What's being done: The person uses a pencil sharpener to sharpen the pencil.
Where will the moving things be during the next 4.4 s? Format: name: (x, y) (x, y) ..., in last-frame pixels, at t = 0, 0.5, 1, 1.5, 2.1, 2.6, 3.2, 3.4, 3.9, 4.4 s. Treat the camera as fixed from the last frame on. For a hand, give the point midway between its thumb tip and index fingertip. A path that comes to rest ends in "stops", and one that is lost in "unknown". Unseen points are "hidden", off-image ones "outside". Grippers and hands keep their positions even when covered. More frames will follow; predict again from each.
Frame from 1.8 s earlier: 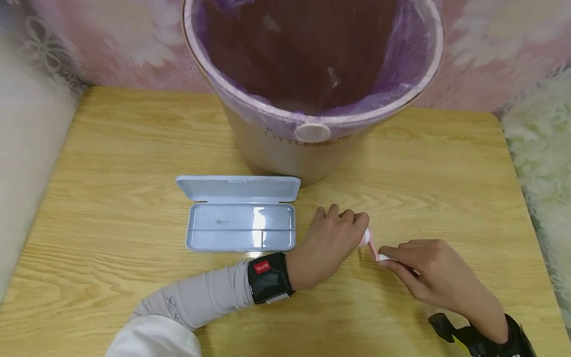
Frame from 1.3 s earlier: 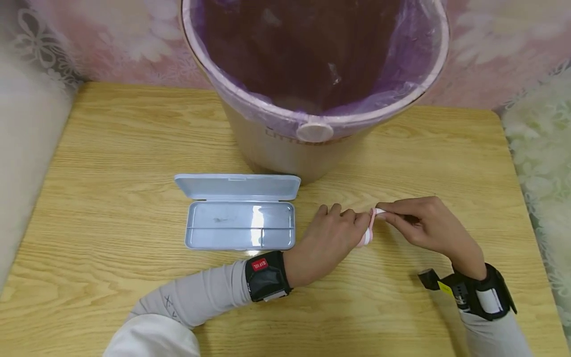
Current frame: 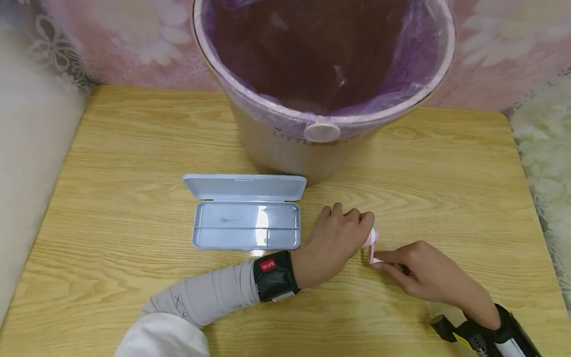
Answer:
pink pencil sharpener crank handle: (372, 256) (384, 241) (375, 212) (376, 231) (376, 257) (383, 219) (376, 233) (371, 250) (384, 256) (386, 227)
right hand: (379, 267) (393, 244) (382, 213) (373, 227) (383, 266) (391, 219) (375, 234) (376, 258) (392, 262) (394, 229)

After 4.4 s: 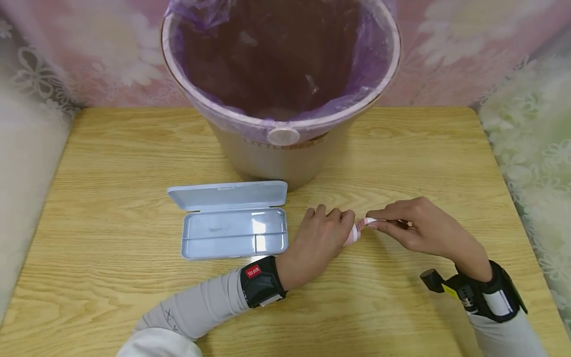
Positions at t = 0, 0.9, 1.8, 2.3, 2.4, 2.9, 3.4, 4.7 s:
pink pencil sharpener crank handle: (365, 222) (356, 243) (361, 222) (357, 222) (358, 227) (359, 254) (361, 219) (359, 252)
right hand: (372, 223) (362, 251) (364, 225) (355, 225) (358, 230) (365, 262) (367, 223) (365, 259)

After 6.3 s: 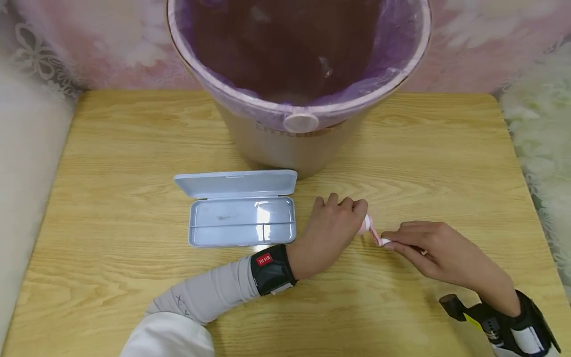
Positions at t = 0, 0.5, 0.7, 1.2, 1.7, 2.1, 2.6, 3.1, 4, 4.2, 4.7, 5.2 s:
pink pencil sharpener crank handle: (377, 239) (380, 217) (376, 207) (371, 219) (378, 236) (379, 219) (375, 204) (366, 240) (374, 206) (372, 201) (364, 235) (377, 227)
right hand: (387, 246) (391, 219) (386, 206) (370, 222) (389, 244) (391, 220) (383, 203) (374, 245) (380, 206) (377, 200) (368, 242) (384, 231)

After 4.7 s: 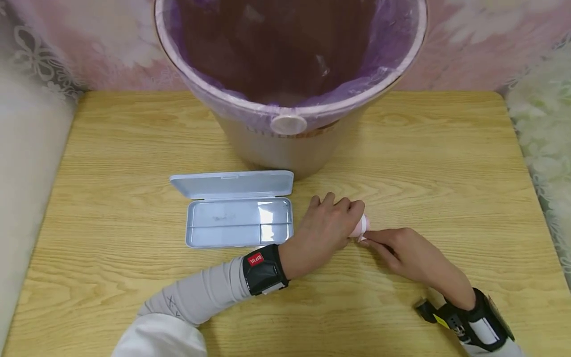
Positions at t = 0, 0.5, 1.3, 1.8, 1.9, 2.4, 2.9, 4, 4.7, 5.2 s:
pink pencil sharpener crank handle: (362, 237) (375, 229) (365, 201) (366, 246) (367, 246) (375, 236) (370, 202) (372, 243) (367, 219) (366, 249)
right hand: (366, 244) (382, 234) (370, 203) (372, 252) (372, 253) (381, 239) (377, 201) (380, 251) (368, 213) (372, 257)

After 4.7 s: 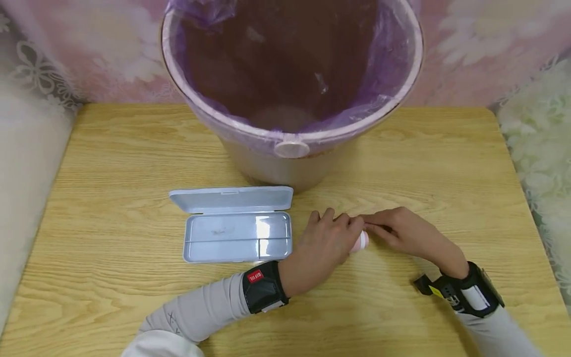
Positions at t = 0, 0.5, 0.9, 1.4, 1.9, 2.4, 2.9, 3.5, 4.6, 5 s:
pink pencil sharpener crank handle: (366, 231) (365, 262) (374, 244) (371, 222) (367, 237) (370, 260) (374, 237) (369, 218) (375, 256) (373, 226)
right hand: (366, 226) (371, 270) (383, 250) (378, 222) (366, 239) (377, 269) (381, 237) (376, 222) (383, 262) (382, 228)

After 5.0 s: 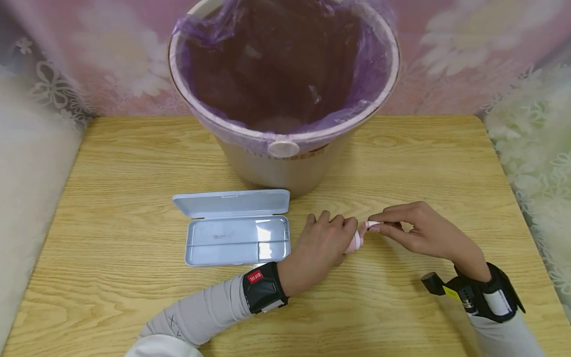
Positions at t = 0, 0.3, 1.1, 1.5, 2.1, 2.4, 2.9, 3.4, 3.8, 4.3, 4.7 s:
pink pencil sharpener crank handle: (367, 226) (362, 219) (363, 238) (367, 257) (366, 225) (362, 219) (362, 235) (366, 260) (368, 240) (360, 217) (359, 225)
right hand: (375, 228) (371, 219) (361, 241) (375, 263) (373, 226) (370, 218) (361, 232) (373, 269) (378, 243) (367, 217) (363, 227)

